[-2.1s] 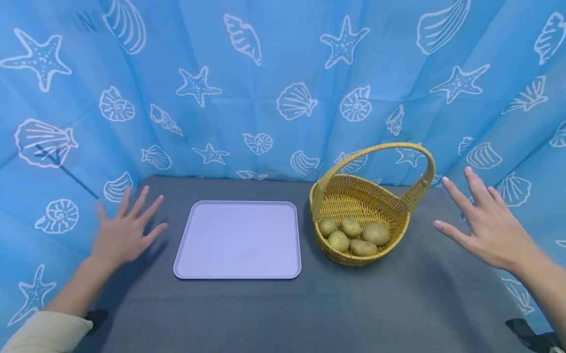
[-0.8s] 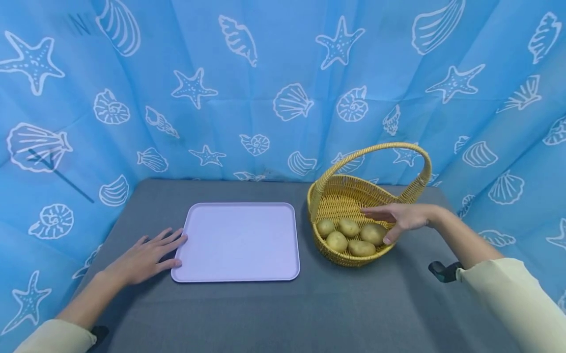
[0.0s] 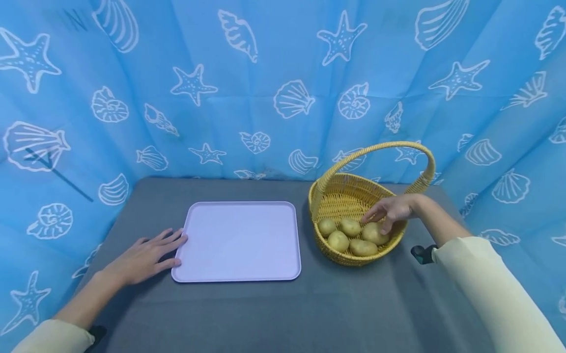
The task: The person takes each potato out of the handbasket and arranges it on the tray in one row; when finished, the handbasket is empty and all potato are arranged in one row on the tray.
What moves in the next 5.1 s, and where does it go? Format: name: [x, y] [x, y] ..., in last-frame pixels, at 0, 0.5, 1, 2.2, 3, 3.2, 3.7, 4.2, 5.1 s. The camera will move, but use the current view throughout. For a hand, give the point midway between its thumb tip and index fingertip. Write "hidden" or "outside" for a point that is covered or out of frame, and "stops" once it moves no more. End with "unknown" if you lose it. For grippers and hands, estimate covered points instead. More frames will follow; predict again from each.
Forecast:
large oval potato: [374, 233] [373, 232] [370, 227] [255, 250] [209, 267] [202, 267] [193, 268] stops
right hand: [377, 228] [378, 228] [374, 224] [261, 245] [214, 261] [209, 261] [204, 263] [214, 261] [354, 233]

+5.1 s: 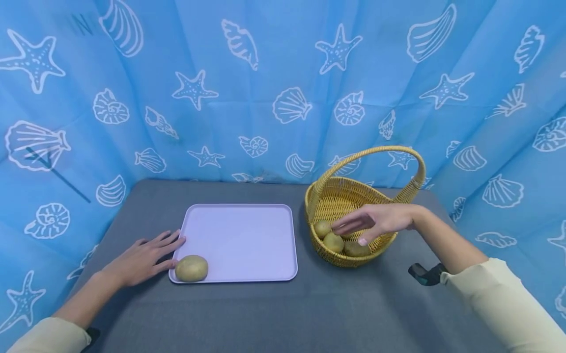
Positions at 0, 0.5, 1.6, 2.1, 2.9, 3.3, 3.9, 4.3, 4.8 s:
lumpy potato: [356, 249] [356, 249] [356, 249] [353, 239] [280, 254] [242, 281] [220, 270] [220, 269] [223, 265]
right hand: [349, 234] [363, 239] [359, 246] [355, 234] [285, 252] [247, 275] [229, 266] [230, 267] [261, 265]

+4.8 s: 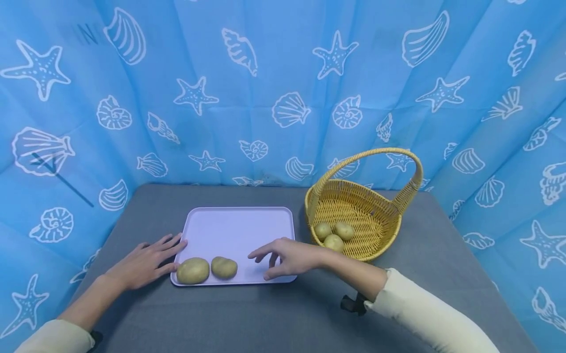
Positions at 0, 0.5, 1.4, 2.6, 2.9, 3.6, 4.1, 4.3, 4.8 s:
pale mottled potato: [344, 231] [344, 231] [344, 231] [341, 230] [341, 228] [344, 224] [309, 234] [289, 240] [251, 268]
right hand: [261, 267] [332, 236] [355, 222] [345, 226] [344, 225] [347, 221] [313, 230] [293, 239] [255, 266]

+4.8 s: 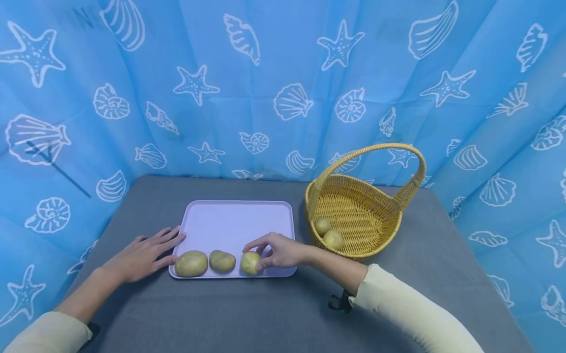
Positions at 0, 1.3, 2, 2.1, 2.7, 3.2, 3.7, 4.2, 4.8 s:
right hand: [256, 260] [267, 258] [336, 236] [341, 232] [346, 233] [342, 237] [344, 239] [349, 241] [349, 233]

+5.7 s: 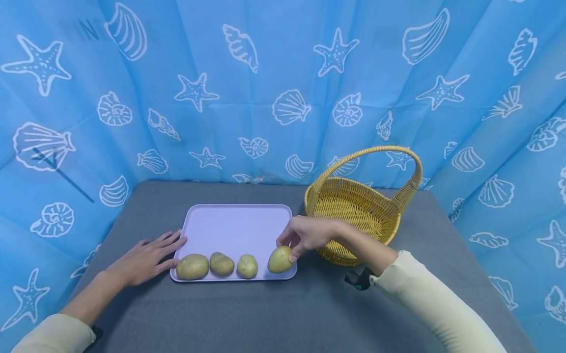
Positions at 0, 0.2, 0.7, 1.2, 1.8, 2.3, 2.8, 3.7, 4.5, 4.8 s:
yellow oval potato: [281, 259] [274, 265] [264, 264] stops
small round potato: [322, 229] [322, 229] [322, 229] [322, 229] [322, 229] [322, 229] [322, 229] [322, 228] [325, 225] [333, 226]
right hand: [290, 259] [282, 264] [273, 255] [271, 254] [298, 241] [334, 230] [337, 220] [327, 226] [330, 223] [336, 224]

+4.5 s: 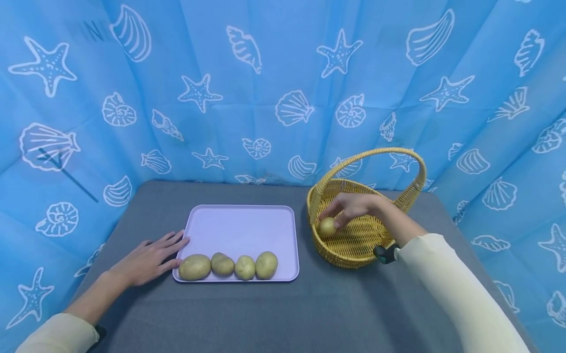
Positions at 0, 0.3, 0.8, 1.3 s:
small round potato: [327, 227] [336, 228] [320, 240] [296, 269]
right hand: [333, 224] [339, 225] [324, 238] [301, 268]

